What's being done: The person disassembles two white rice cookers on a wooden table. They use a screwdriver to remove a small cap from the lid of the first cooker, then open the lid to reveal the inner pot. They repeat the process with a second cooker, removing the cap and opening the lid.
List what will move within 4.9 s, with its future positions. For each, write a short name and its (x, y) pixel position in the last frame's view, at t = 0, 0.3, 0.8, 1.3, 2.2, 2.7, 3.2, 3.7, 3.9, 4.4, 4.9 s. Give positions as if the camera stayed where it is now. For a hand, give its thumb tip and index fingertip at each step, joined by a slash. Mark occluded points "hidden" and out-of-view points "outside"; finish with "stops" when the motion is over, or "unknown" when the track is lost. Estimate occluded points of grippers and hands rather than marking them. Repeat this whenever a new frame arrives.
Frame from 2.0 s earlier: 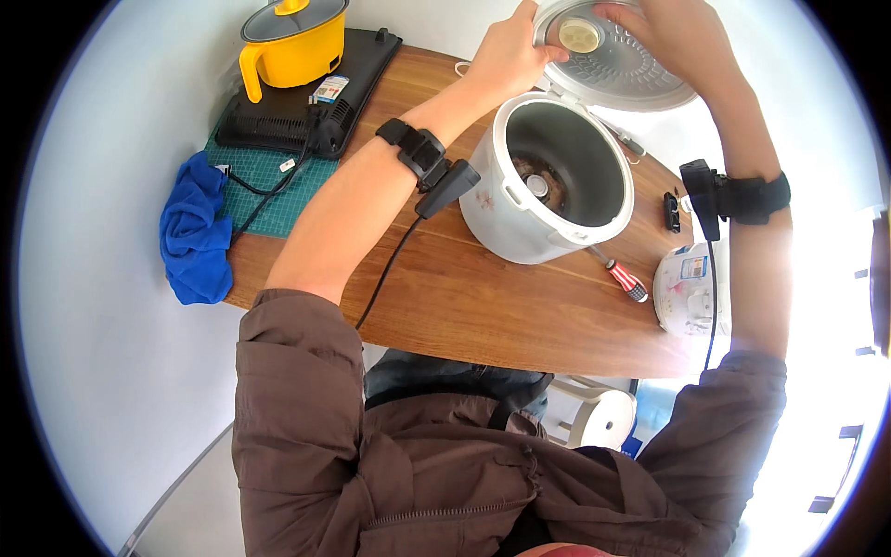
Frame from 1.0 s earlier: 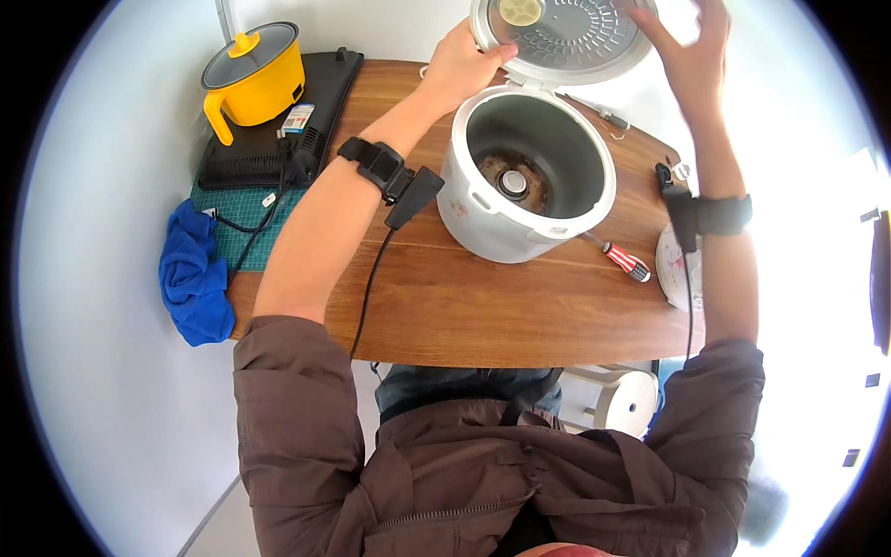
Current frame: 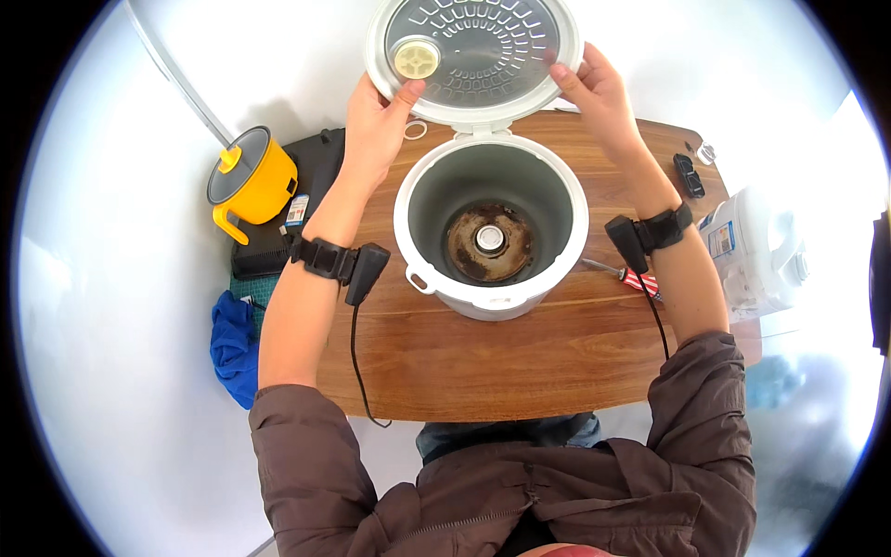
white rice cooker with grey panel: (490, 223) (488, 223) (491, 223) (491, 225) (492, 231) (499, 241) (492, 243) (495, 244) (495, 243) (490, 230) (476, 219)
left hand: (423, 76)/(413, 66) (415, 77)/(407, 66) (391, 36)/(386, 15) (407, 11)/(387, 4) (392, 22)/(414, 7) (455, 284)/(445, 190) (454, 305)/(446, 208) (459, 321)/(438, 211) (463, 324)/(436, 209) (446, 307)/(385, 192) (396, 266)/(388, 190)
right hand: (550, 64)/(548, 48) (540, 61)/(547, 54) (555, 22)/(551, 7) (545, 11)/(540, 4) (571, 34)/(547, 18) (570, 268)/(562, 213) (556, 296)/(548, 239) (555, 295)/(547, 241) (554, 294)/(547, 239) (581, 273)/(584, 166) (542, 269)/(573, 177)

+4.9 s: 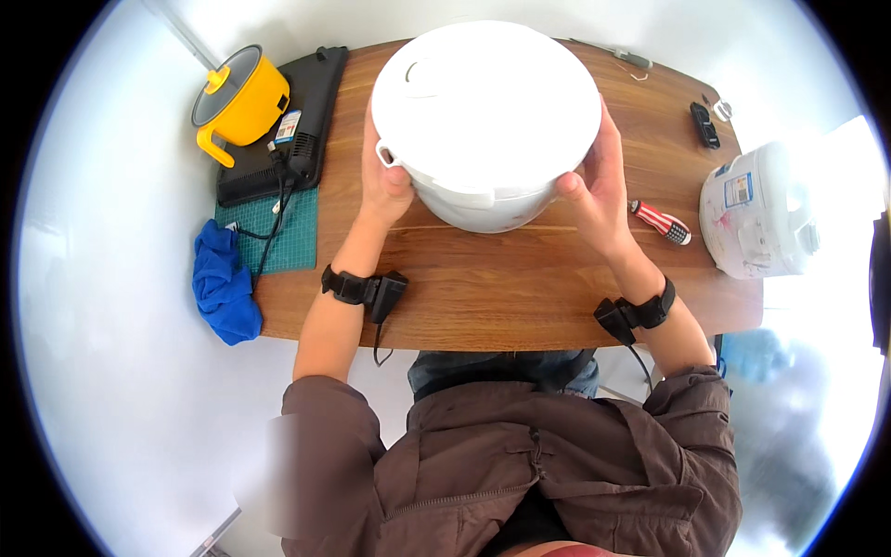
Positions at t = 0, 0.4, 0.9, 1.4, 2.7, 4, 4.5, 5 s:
white rice cooker with grey panel: (486, 125) (459, 119) (458, 113) (460, 108) (538, 31) hidden (540, 42) (538, 43)
left hand: (393, 172)/(389, 100) (327, 135)/(351, 104) (316, 139)/(350, 108) (370, 145)/(370, 115) (474, 19)/(460, 7) (415, 44)/(418, 42) (412, 42)/(415, 42) (420, 42)/(417, 43)
right hand: (559, 179)/(593, 94) (556, 162)/(578, 92) (522, 187)/(561, 93) (509, 202)/(559, 96) (544, 91)/(605, 53) unknown

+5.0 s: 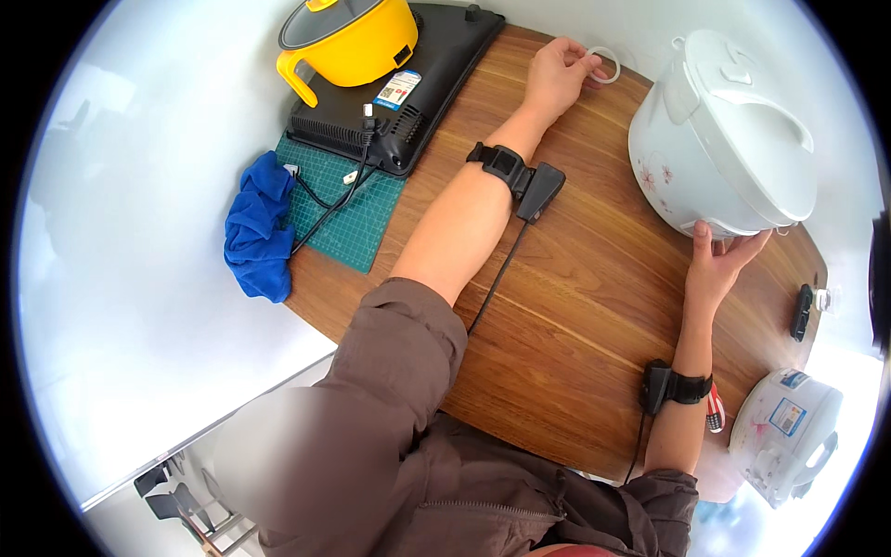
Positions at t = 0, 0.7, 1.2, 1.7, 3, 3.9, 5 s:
white rice cooker with grey panel: (717, 139) (714, 142) (705, 136) (707, 126) (551, 30) (555, 24) (555, 24)
small white sealing ring: (601, 64) (743, 59) hidden hidden hidden hidden hidden
left hand: (593, 58)/(588, 55) (721, 51)/(731, 51) (725, 51)/(742, 47) (702, 83)/outside (542, 68)/outside (555, 85)/(474, 32) (639, 222)/(648, 195)
right hand: (693, 218)/(765, 220) (680, 211)/(760, 213) (676, 207)/(760, 208) (669, 208)/(755, 198) (651, 224)/(662, 184) (718, 243)/(726, 205) unknown

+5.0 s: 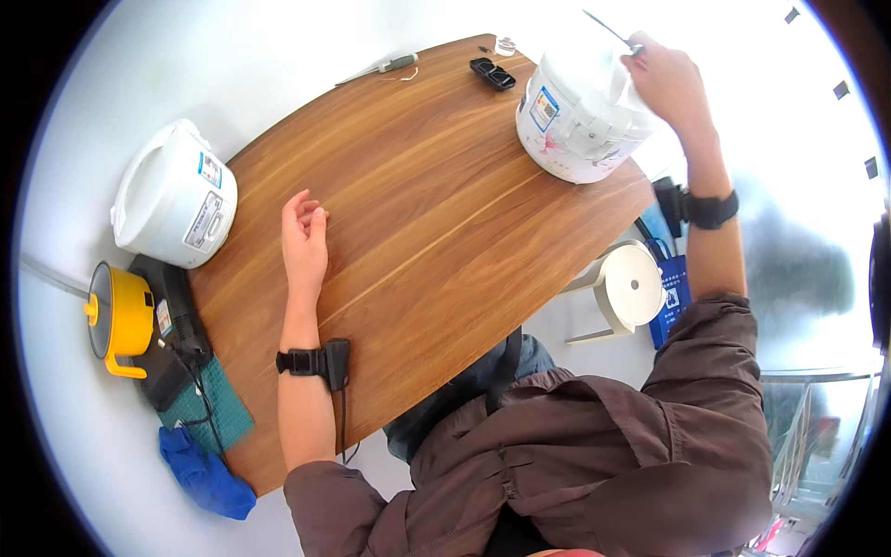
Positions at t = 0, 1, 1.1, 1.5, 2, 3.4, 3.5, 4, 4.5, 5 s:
white floral rice cooker with blue panel: (585, 106) (573, 95) (568, 93) (543, 99) (472, 124) (384, 157) (385, 157) (381, 158) (407, 193) (424, 222)
red and white striped screwdriver: (629, 45) (613, 39) (609, 42) (580, 42) (501, 52) (351, 52) (357, 51) (380, 13) (382, 27) (381, 55)
small white steam vent cap: hidden hidden hidden hidden hidden (343, 72) (343, 72) (345, 46) (346, 67) (346, 84)
left hand: (318, 210)/(309, 193) (327, 207)/(316, 190) (328, 208)/(317, 191) (329, 209)/(320, 192) (332, 210)/(334, 198) (284, 214)/(297, 174) (285, 216)/(297, 175) unknown
right hand: (618, 58)/(627, 43) (604, 55)/(602, 34) (601, 55)/(600, 33) (578, 58)/(560, 29) (511, 80)/(453, 41) (351, 81)/(333, 60) (350, 79)/(333, 60) (356, 48)/(349, 35) (361, 72)/(347, 50) (367, 98)/(347, 73)

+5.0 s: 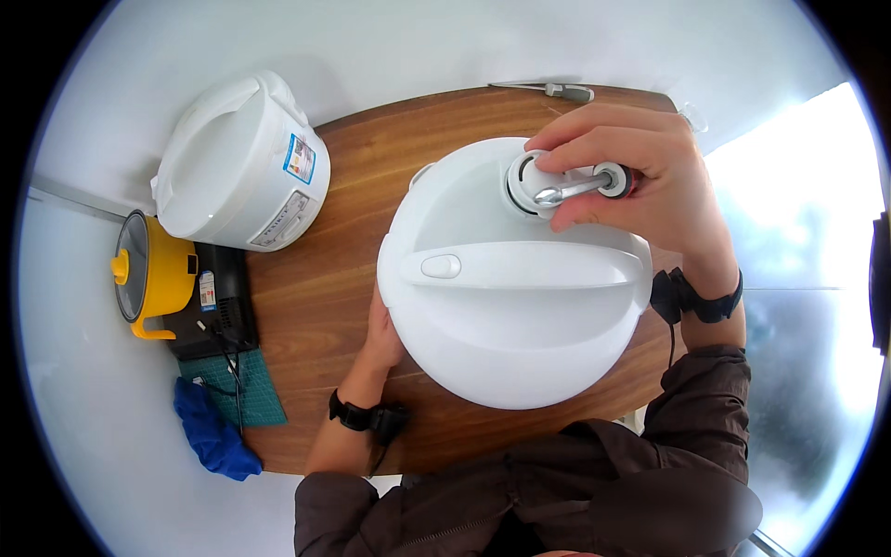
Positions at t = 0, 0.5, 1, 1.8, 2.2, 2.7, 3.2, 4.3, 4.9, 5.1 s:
white floral rice cooker with blue panel: (515, 272) (517, 276) (518, 273) (520, 274) (520, 271) (523, 266) (527, 257) (516, 229) (490, 314) (490, 314)
red and white striped screwdriver: (607, 180) (611, 179) (609, 203) (602, 192) (603, 188) (603, 183) (601, 165) (557, 140) (636, 276) (487, 371)
small white steam vent cap: (540, 181) (539, 179) (541, 183) (538, 181) (538, 180) (534, 177) (534, 174) (530, 158) (489, 274) (379, 359)
left hand: (408, 289)/(407, 253) (410, 290)/(404, 249) (408, 285)/(402, 237) (406, 282)/(405, 233) (400, 292)/(405, 231) (398, 297)/(411, 231) (399, 290)/(420, 238) (384, 278)/(398, 207) (401, 373)/(308, 280) (427, 415)/(321, 392)
right hand: (558, 217)/(550, 169) (559, 215)/(557, 170) (576, 218)/(560, 176) (573, 209)/(552, 177) (566, 218)/(552, 181) (554, 214)/(553, 176) (553, 204)/(552, 176) (534, 168)/(527, 118) (539, 336)/(502, 200) (407, 426)/(387, 331)

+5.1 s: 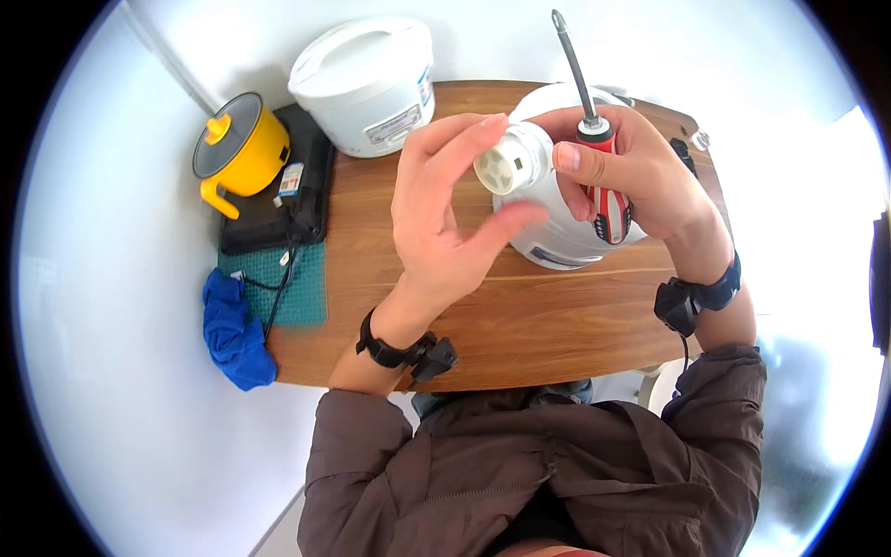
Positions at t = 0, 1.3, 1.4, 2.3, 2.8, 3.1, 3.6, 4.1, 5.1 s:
white floral rice cooker with blue panel: (564, 195) (582, 181) (580, 178) (572, 174) stops
red and white striped screwdriver: (597, 142) (580, 85) (573, 80) (734, 77) (791, 90) (791, 98) (791, 102) (780, 108) (754, 123)
small white steam vent cap: (512, 157) (394, 190) stops
left hand: (539, 206)/(496, 124) (460, 183)/(459, 135) (498, 196)/(489, 125) (528, 235)/(524, 150) (526, 237)/(524, 149) (525, 239)/(521, 149) (527, 238)/(523, 146) (535, 248)/(515, 125) (546, 225)/(484, 106)
right hand: (552, 152)/(521, 142) (562, 120)/(594, 122) (558, 115)/(592, 117) (724, 79)/(712, 70) (747, 118)/(740, 105) (742, 115)/(736, 102) (729, 115)/(726, 100) (711, 120)/(712, 103) (687, 129)/(692, 109)

